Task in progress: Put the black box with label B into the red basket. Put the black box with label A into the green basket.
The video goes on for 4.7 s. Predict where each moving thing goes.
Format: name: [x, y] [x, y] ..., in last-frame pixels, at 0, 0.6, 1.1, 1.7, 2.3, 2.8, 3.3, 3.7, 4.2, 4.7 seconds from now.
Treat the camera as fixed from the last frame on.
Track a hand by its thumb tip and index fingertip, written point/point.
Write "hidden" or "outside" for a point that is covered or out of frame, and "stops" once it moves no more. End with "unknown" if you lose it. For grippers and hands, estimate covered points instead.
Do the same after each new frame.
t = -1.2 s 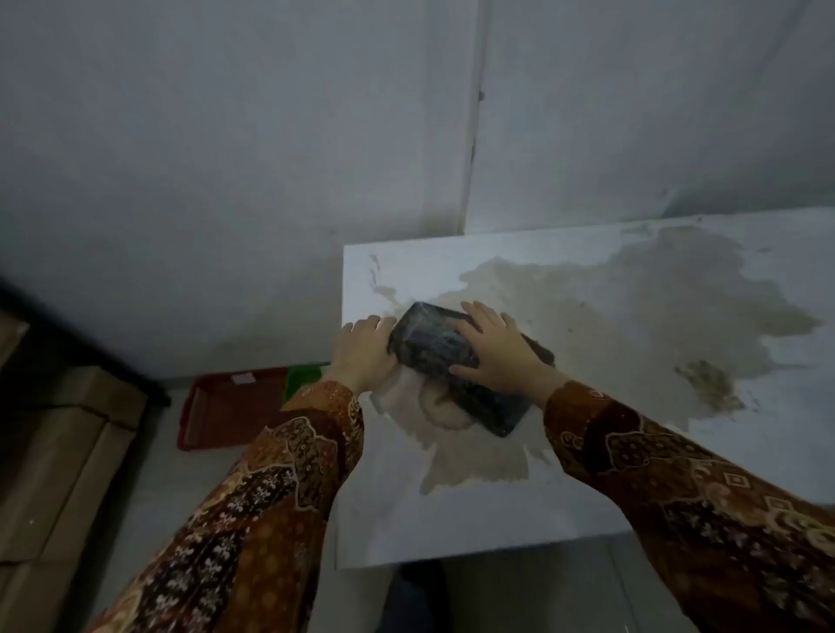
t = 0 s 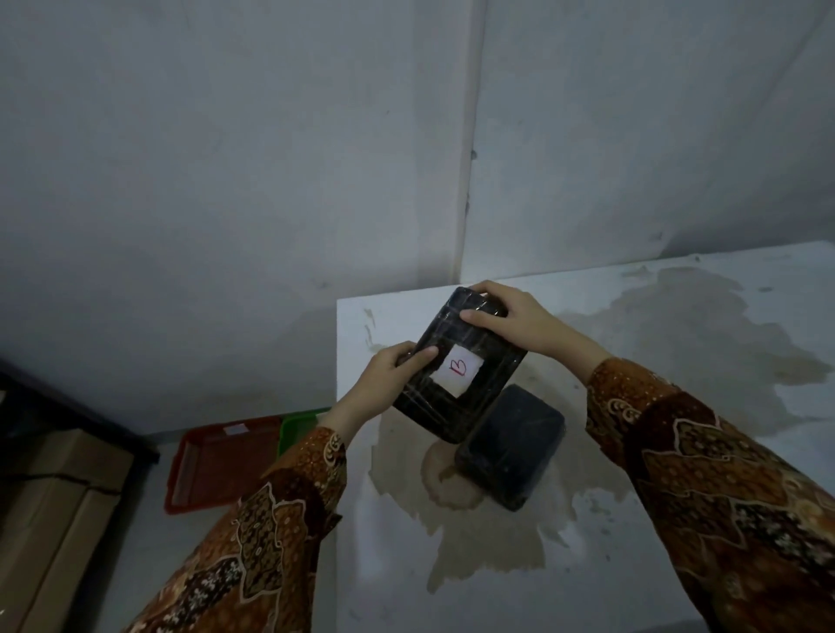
black box with label B: [459, 365] [411, 375] [225, 454] [149, 476] [232, 458] stops
left hand: [434, 348]/[437, 359] [359, 379]/[336, 367] [116, 479]/[108, 472] [59, 481]/[65, 473] [192, 466]/[188, 463] [192, 480]/[197, 467] [95, 467]/[108, 456] [143, 471]/[159, 458] [420, 494]/[430, 464] [522, 503]/[491, 441]
right hand: [460, 311]/[458, 298] [449, 342]/[445, 345] [233, 440]/[240, 428] [148, 461]/[162, 449] [234, 455]/[242, 454] [229, 466]/[245, 457] [155, 471]/[169, 454] [209, 489]/[231, 456] [528, 482]/[543, 454] [546, 436]/[556, 412]

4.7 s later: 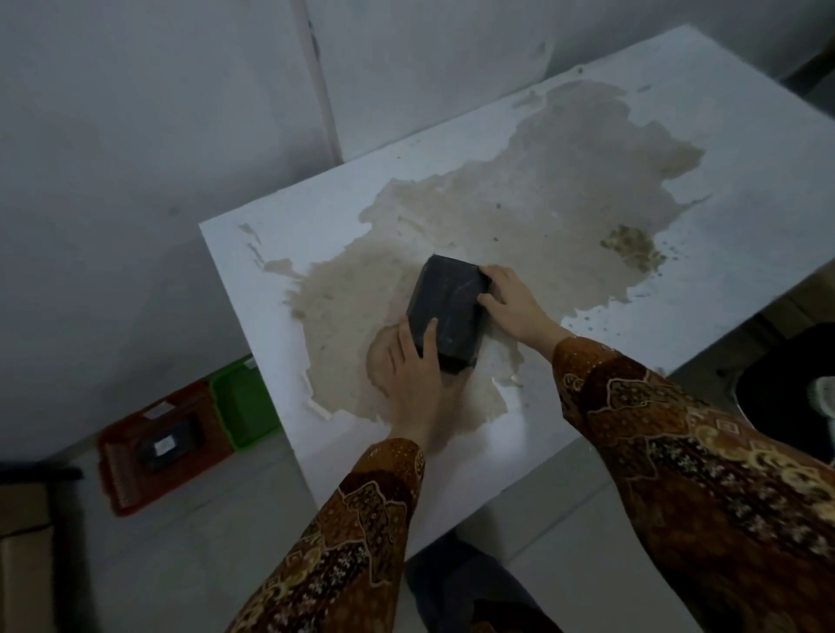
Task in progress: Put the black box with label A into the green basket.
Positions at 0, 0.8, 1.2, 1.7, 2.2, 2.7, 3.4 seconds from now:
black box with label A: [449, 311] [435, 283] [404, 304] [388, 310] [251, 335] [121, 428] [257, 399]
left hand: [474, 367]/[429, 321] [346, 258]/[397, 261] [372, 257]/[365, 245] [362, 276]/[354, 283] [173, 349]/[183, 338] [44, 454]/[45, 443] [228, 413]/[229, 404]
right hand: [480, 297]/[483, 271] [465, 244]/[469, 229] [436, 290]/[439, 271] [410, 264]/[421, 253] [287, 322]/[304, 270] [157, 401]/[166, 388] [276, 391]/[281, 381]

